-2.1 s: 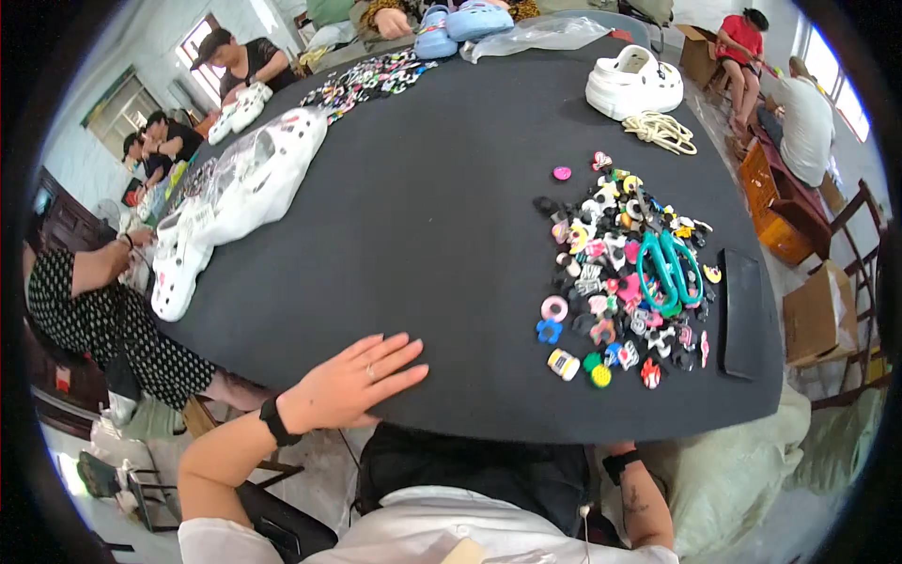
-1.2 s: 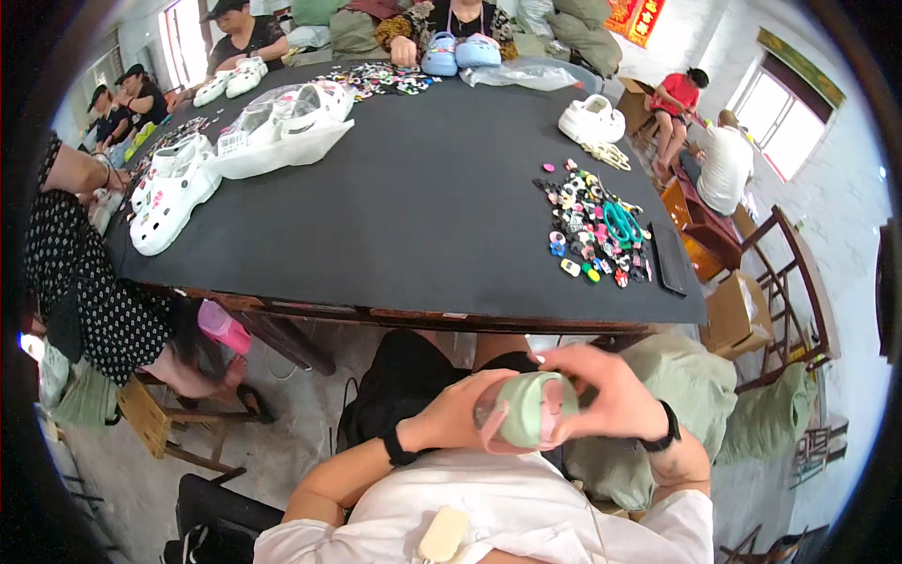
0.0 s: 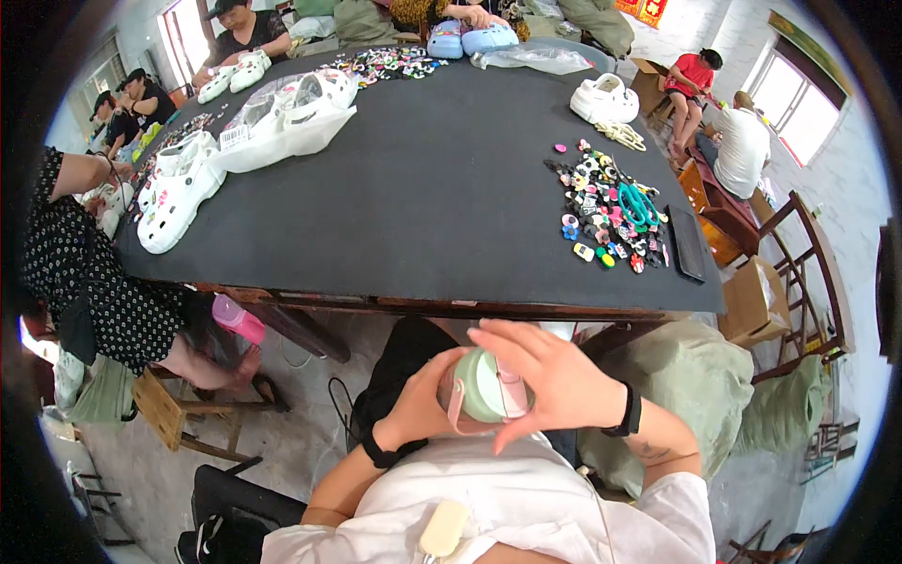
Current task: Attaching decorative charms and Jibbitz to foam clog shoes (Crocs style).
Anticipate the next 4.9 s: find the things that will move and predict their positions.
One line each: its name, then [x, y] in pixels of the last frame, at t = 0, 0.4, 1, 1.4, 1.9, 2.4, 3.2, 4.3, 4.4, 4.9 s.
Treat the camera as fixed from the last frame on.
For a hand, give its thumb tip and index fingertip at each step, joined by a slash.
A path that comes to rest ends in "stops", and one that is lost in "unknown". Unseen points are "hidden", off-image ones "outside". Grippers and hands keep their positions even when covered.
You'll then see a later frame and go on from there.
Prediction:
clear water bottle with green and pink lid: [482, 386] [480, 404] [501, 418] [528, 465] [532, 468] stops
left hand: [491, 430]/[470, 351] [481, 431]/[477, 364] [488, 435]/[492, 359] [507, 451]/[520, 360] [516, 440]/[537, 375] [519, 430]/[542, 376] [521, 448]/[544, 383] [523, 456]/[548, 387] [523, 457]/[548, 387] [523, 432]/[545, 382]
right hand: [498, 441]/[486, 330] [509, 433]/[495, 361] [569, 287]/[515, 276] [566, 223]/[535, 253] [579, 229]/[549, 261] stops

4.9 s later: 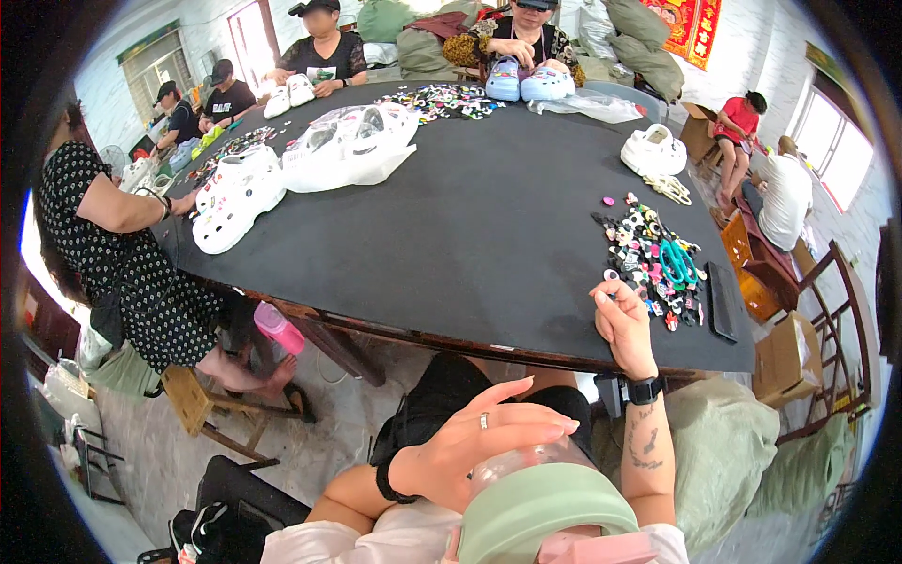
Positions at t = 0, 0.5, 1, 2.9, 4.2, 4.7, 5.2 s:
clear water bottle with green and pink lid: [540, 508] [538, 499] [539, 498] [539, 503] [540, 412] [552, 453] [584, 464]
left hand: [536, 472]/[562, 429] [523, 483]/[548, 421] [521, 478]/[547, 423] [522, 488]/[547, 424] [540, 460]/[537, 372] [572, 468]/[598, 402] [605, 464]/[638, 396]
right hand: [599, 293]/[593, 294] [604, 292]/[594, 307] [605, 290]/[594, 309] [603, 292]/[593, 310] [558, 498]/[562, 412] [633, 460]/[638, 385] [635, 472]/[663, 430]

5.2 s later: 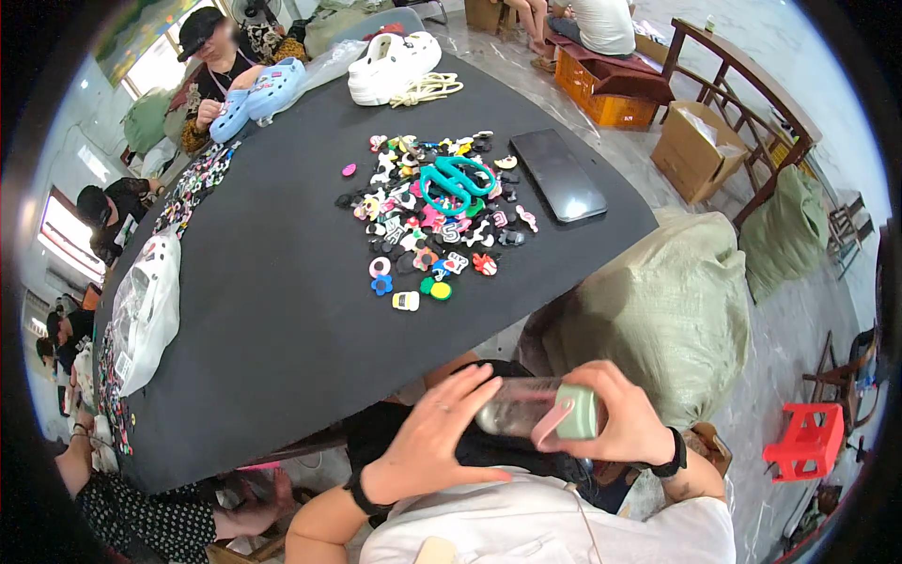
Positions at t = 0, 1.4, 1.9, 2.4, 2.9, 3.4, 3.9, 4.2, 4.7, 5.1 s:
clear water bottle with green and pink lid: [541, 412] hidden hidden [533, 341] [533, 341] [533, 341] hidden hidden hidden hidden
large green woven sack: [655, 313] [655, 313] [655, 313] [655, 313] [668, 303] [705, 316] [716, 334] [722, 338] [728, 334] [738, 337]
lime green clog: hidden hidden hidden hidden hidden [733, 358] [733, 358] [733, 358] [715, 361] [726, 370]
left hand: [510, 471]/[498, 383] [375, 443]/[364, 390] [373, 441]/[359, 378] [369, 408]/[360, 351] [369, 404]/[359, 349] [378, 400]/[367, 352] [619, 387]/[652, 380] [622, 376]/[641, 375] [617, 377]/[631, 373] [615, 386]/[645, 377]
right hand: [564, 445]/[570, 381] [419, 288]/[413, 271] [468, 319]/[463, 306] [698, 296]/[704, 288] [721, 325]/[728, 330] [676, 336]/[683, 335] [616, 375]/[625, 371] [608, 398]/[613, 387] [707, 358]/[717, 357] [716, 368]/[725, 372]

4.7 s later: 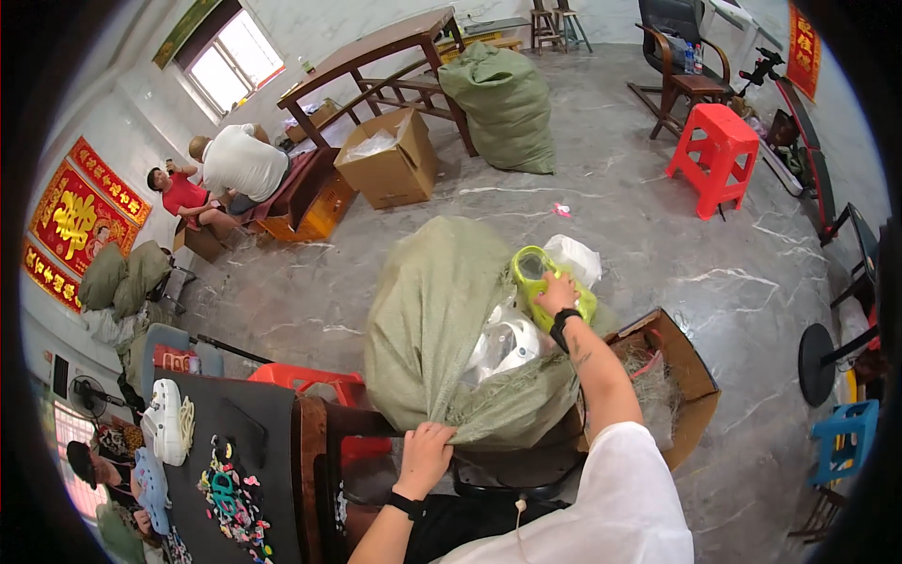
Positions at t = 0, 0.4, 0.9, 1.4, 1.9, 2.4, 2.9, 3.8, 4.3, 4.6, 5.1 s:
large green woven sack: [454, 336] [453, 336] [386, 460] stops
lime green clog: [547, 285] [559, 279] [561, 208] [219, 512] outside outside outside outside outside outside outside
clear plastic bag: [547, 285] [558, 281] [550, 210] [226, 543] outside outside outside outside outside stops
left hand: [450, 446]/[456, 432] [460, 450]/[468, 420] [465, 482]/[466, 447] outside/[355, 552] outside outside outside outside outside outside outside
right hand: [536, 296]/[544, 280] [550, 292]/[560, 282] [581, 216]/[596, 202] [227, 535]/[185, 480] unknown

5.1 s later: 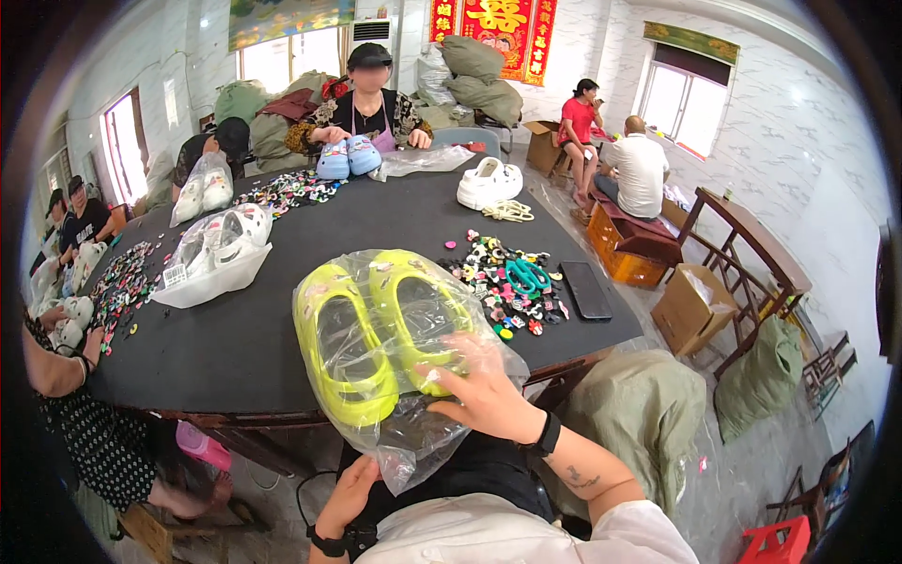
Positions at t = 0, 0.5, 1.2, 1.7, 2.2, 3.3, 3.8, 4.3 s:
lime green clog: [426, 316] [415, 315] [422, 368] [445, 425] [488, 368] [399, 321] stops
lime green clog: [344, 345] [336, 344] [357, 439] [382, 490] [409, 433] [328, 337] stops
clear plastic bag: [402, 369] [404, 368] [392, 388] [340, 388] [198, 432] [334, 470] [415, 454] [306, 460]
left hand: [374, 461]/[390, 456] [375, 466]/[388, 459] [239, 426]/[289, 411] [228, 426]/[252, 399] [163, 461]/[163, 435] [357, 552]/[396, 504] [428, 525]/[420, 456] [295, 477]/[286, 450]
right hand: [440, 404]/[420, 369] [367, 423]/[356, 356] [450, 506]/[425, 443] outside/[502, 513] [547, 496]/[516, 414] [406, 493]/[358, 448] [429, 480]/[434, 483] [443, 480]/[420, 409]

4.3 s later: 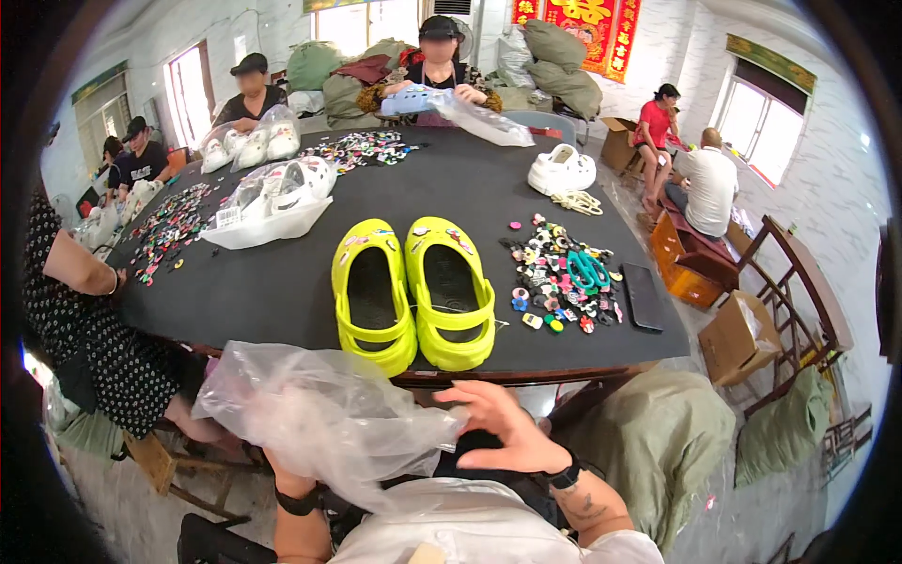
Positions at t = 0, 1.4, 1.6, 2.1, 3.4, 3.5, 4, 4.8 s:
clear plastic bag: [327, 416] [402, 430] [414, 425] [444, 280] [442, 266] [439, 262] [446, 269] [446, 269]
left hand: [312, 431]/[308, 403] [397, 446]/[398, 439] [407, 445]/[410, 443] [406, 428]/[405, 401] [412, 453]/[419, 439] [416, 455]/[423, 442] [370, 336]/[371, 300] [411, 332]/[386, 319]
right hand: [460, 462]/[454, 386] [413, 473]/[391, 426] [437, 449]/[419, 427] [486, 289]/[466, 272] [463, 260]/[438, 230] [457, 254]/[448, 239] [459, 276]/[455, 235] [487, 350]/[493, 337]

